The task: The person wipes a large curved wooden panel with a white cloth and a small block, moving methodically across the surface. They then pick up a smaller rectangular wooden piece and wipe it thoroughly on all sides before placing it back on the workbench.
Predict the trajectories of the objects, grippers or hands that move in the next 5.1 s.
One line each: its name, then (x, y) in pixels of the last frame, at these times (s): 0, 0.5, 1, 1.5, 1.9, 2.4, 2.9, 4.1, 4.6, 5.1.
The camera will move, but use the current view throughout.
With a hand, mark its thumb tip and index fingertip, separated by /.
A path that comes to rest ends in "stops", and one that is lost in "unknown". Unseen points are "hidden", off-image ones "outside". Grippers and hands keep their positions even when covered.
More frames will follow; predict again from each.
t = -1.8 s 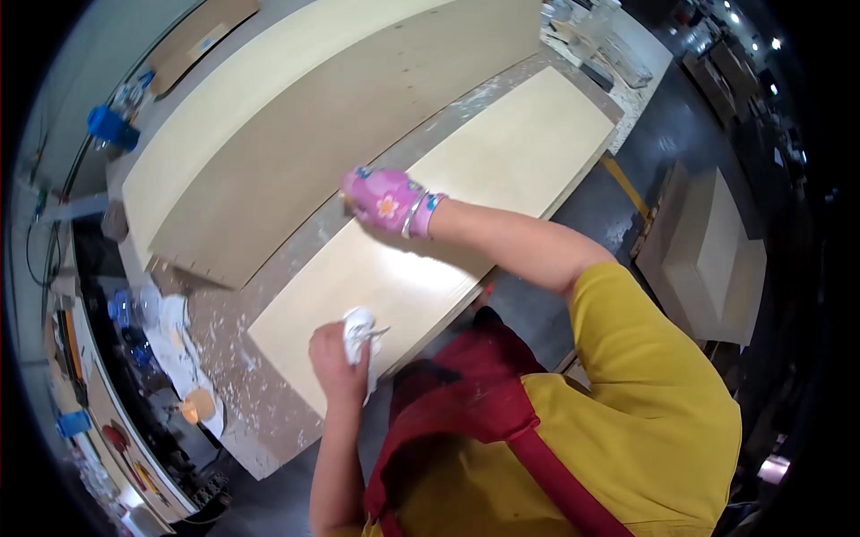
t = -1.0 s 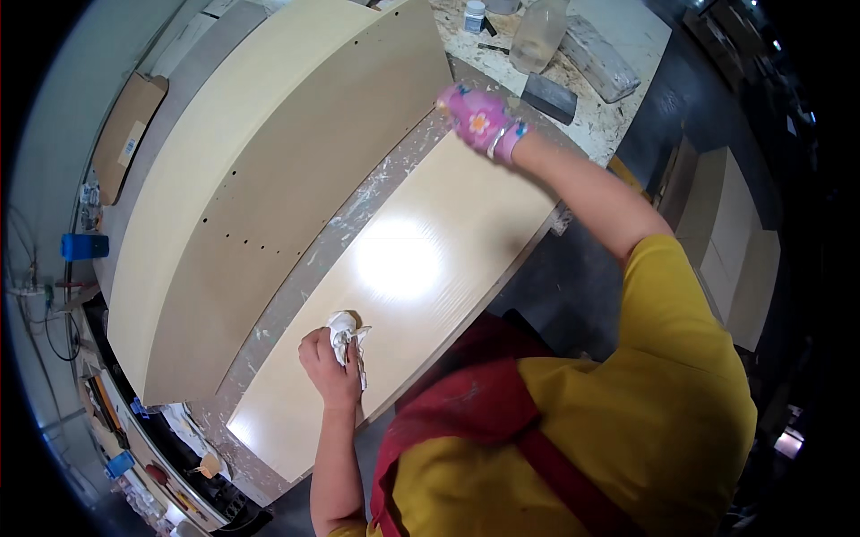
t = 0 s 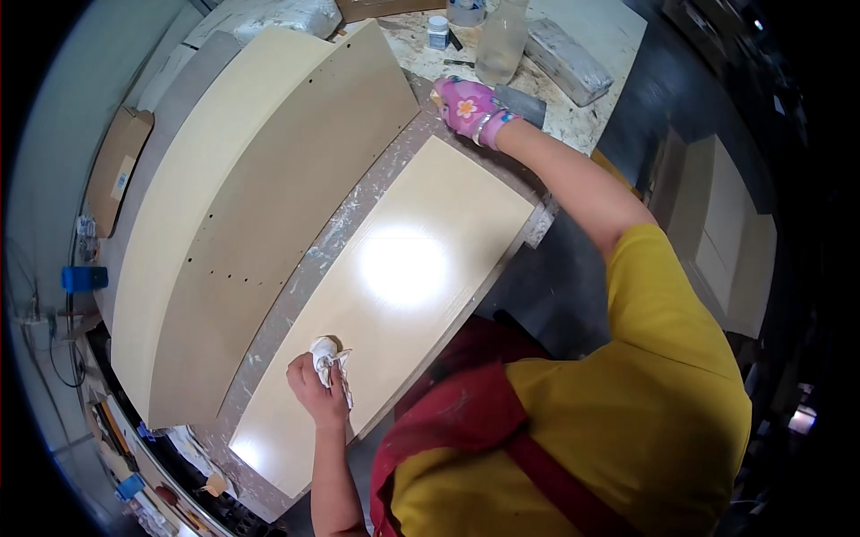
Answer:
small orange sanding block: (437, 98) (453, 167) (459, 192) (462, 199) (474, 230) (471, 218) (471, 217) (235, 389) (209, 442) (195, 445)
white wiping cloth: (328, 361) (338, 331) (236, 415) (248, 429) (413, 216) (435, 141) (419, 134) (291, 419) (293, 429) (306, 440)
left hand: (333, 367)/(311, 353) (355, 341)/(335, 329) (239, 413)/(231, 420) (255, 427)/(241, 431) (411, 223)/(397, 214) (433, 159)/(428, 145) (413, 147)/(401, 136) (299, 422)/(280, 415) (296, 427)/(275, 423) (298, 428)/(279, 424)
right hand: (428, 102)/(436, 105) (461, 156)/(449, 152) (473, 183)/(461, 170) (469, 195)/(454, 187) (470, 219)/(453, 219) (480, 210)/(459, 204) (475, 207)/(457, 203) (231, 384)/(231, 365) (205, 440)/(207, 433) (234, 451)/(223, 438)

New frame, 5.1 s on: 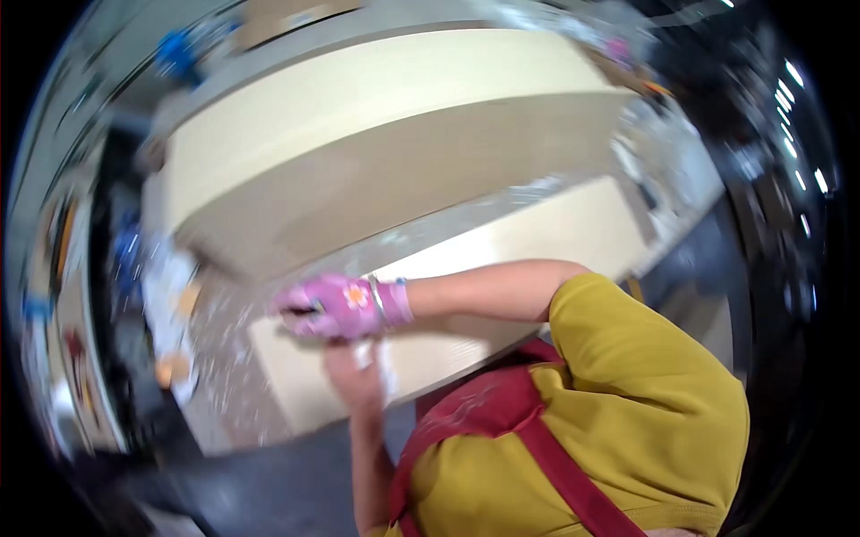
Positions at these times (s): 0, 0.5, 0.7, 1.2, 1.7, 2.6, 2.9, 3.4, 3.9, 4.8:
white wiping cloth: (372, 362) (578, 272) (612, 259) (649, 246) (670, 223) (655, 266) (681, 256) (688, 265) (658, 263) (653, 249)
clear plastic bottle with white cap: (664, 152) (664, 152) (664, 152) (664, 152) (664, 152) (664, 152) (664, 152) (686, 147) (644, 238) (669, 200)
left hand: (372, 344)/(347, 329) (541, 242)/(539, 248) (578, 220)/(573, 228) (684, 234)/(678, 214) (660, 232)/(643, 202) (678, 204)/(673, 209) (656, 159)/(644, 140) (680, 169)/(681, 142) (633, 247)/(653, 225) (661, 193)/(665, 188)
right hand: (297, 323)/(279, 302) (597, 277)/(581, 249) (636, 258)/(624, 239) (657, 236)/(642, 221) (698, 206)/(690, 193) (669, 262)/(649, 252) (689, 257)/(681, 245) (696, 272)/(691, 260) (670, 259)/(658, 249) (667, 240)/(657, 231)

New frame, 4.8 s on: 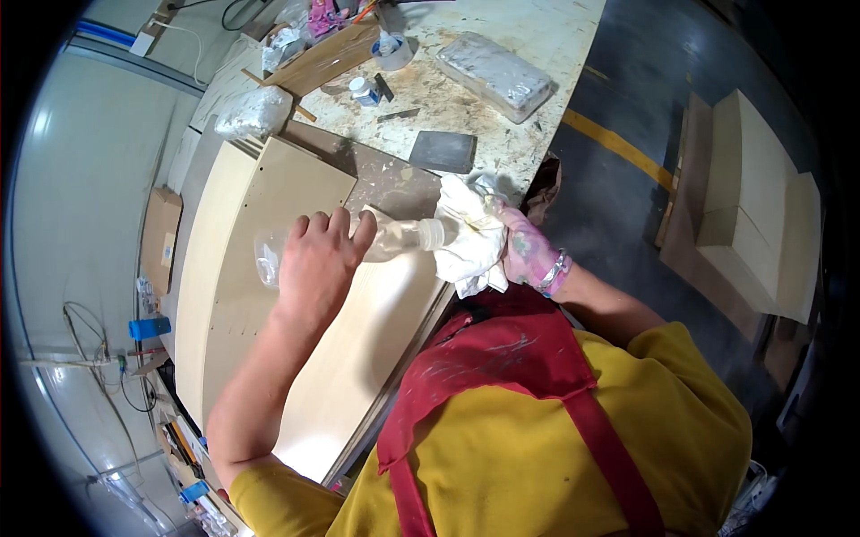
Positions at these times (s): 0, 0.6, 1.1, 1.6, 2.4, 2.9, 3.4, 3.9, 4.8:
white wiping cloth: (470, 235) (456, 181) (532, 242) (482, 166) (401, 241) (387, 188) (367, 210) (356, 280) (370, 206)
clear plastic bottle with white cap: (352, 246) (397, 155) (381, 90) (384, 96) stops
left hand: (342, 244)/(358, 216) (368, 187)/(364, 146) (403, 90)/(369, 77) (329, 360)/(310, 344) (346, 365)/(329, 345) (346, 362)/(330, 342) (343, 362)/(327, 343) (345, 360)/(325, 341) (296, 442)/(279, 438)
right hand: (490, 199)/(467, 202) (472, 142)/(455, 143) (562, 216)/(534, 208) (491, 152)/(482, 141) (390, 250)/(378, 228) (383, 205)/(379, 187) (357, 223)/(358, 213) (338, 299)/(337, 277) (372, 218)/(376, 200)

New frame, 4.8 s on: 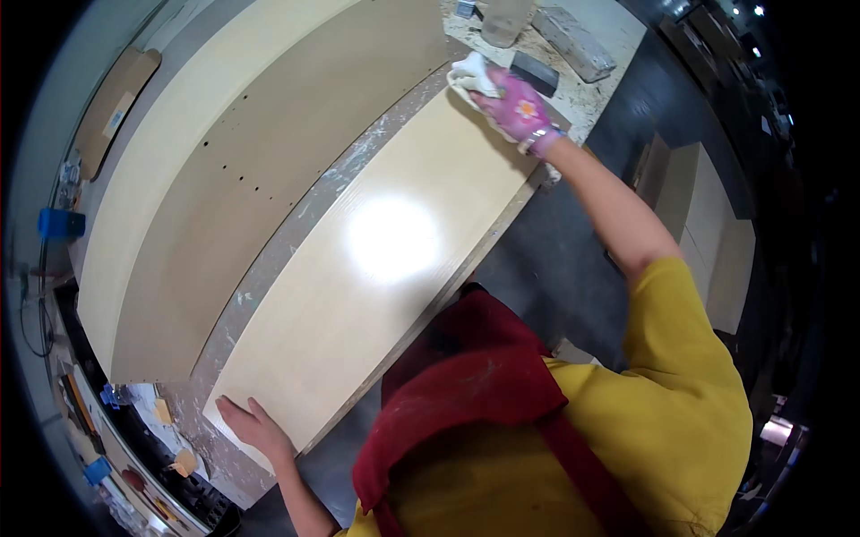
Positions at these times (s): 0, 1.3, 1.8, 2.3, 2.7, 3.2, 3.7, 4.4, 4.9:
white wiping cloth: (477, 81) (225, 341) (202, 380) (199, 385) (251, 282) (207, 392) (237, 435) (202, 397) (418, 225)
left hand: (248, 401)/(221, 394) (259, 410)/(236, 406) (261, 408)/(237, 405) (260, 409)/(236, 405) (246, 428)/(225, 427) (245, 433)/(230, 429) (329, 391)/(298, 380) (320, 392)/(282, 381) (232, 408)/(209, 401)
right hand: (477, 91)/(484, 78) (232, 365)/(225, 347) (216, 399)/(208, 387) (204, 404)/(198, 389) (267, 296)/(256, 273) (216, 412)/(202, 399) (248, 439)/(242, 435) (211, 408)/(202, 400) (442, 230)/(412, 208)

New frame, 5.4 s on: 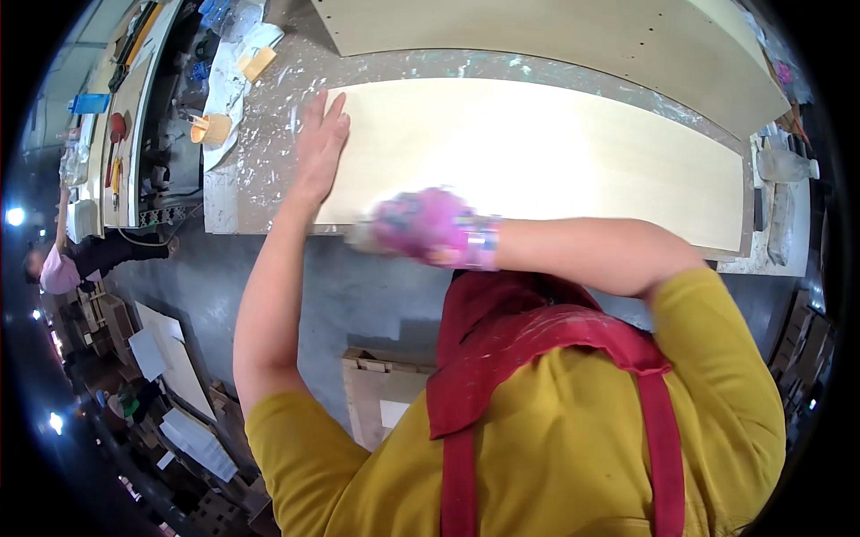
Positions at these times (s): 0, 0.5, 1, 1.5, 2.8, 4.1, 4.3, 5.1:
white wiping cloth: (383, 228) (390, 224) (704, 222) (586, 253) (558, 226) (719, 279) (600, 222) (753, 289)
flat light wooden panel: (524, 158) (524, 158) (524, 158) (566, 168) (570, 132) (590, 169) (584, 175) (584, 175)
left hand: (345, 120)/(342, 98) (358, 124)/(352, 98) (362, 135)/(348, 94) (521, 110)/(513, 75) (523, 87)/(505, 78) (548, 216)/(580, 172) (536, 160)/(555, 122) (537, 150)/(553, 117)
right hand: (392, 245)/(394, 234) (418, 241)/(392, 215) (695, 224)/(709, 222) (583, 263)/(594, 256) (558, 218)/(551, 215) (712, 281)/(722, 280) (583, 234)/(588, 221) (750, 289)/(750, 288)

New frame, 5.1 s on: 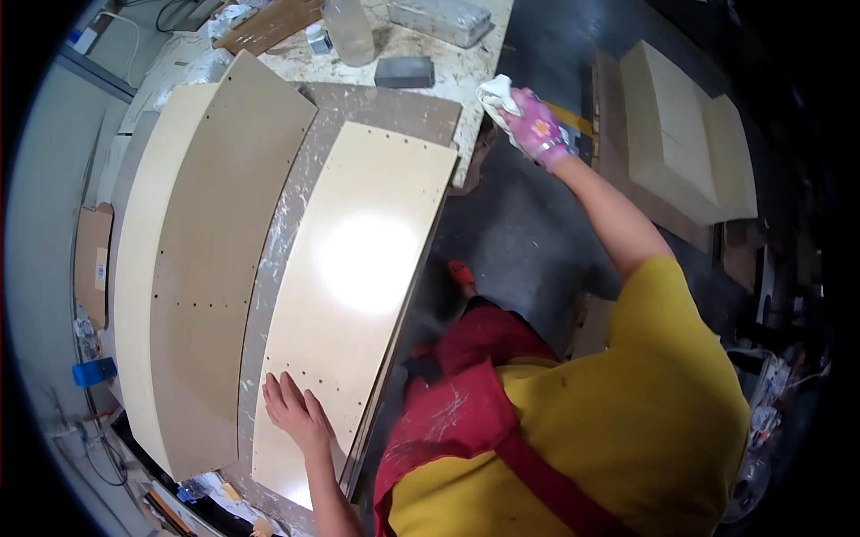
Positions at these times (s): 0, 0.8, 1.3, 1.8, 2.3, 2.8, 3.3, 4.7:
white wiping cloth: (499, 101) (360, 140) (343, 131) (360, 118) (334, 106) (390, 123) (312, 203) (304, 437)
left hand: (306, 394)/(282, 375) (374, 241)/(348, 215) (374, 239)/(347, 214) (368, 233)/(342, 209) (367, 228)/(341, 206) (363, 228)/(340, 210) (300, 434)/(279, 444) (285, 495)/(272, 482)
right hand: (496, 109)/(498, 103) (379, 162)/(352, 145) (354, 145)/(333, 121) (348, 122)/(352, 106) (338, 111)/(330, 103) (376, 119)/(376, 103) (309, 216)/(297, 201) (309, 452)/(300, 430)

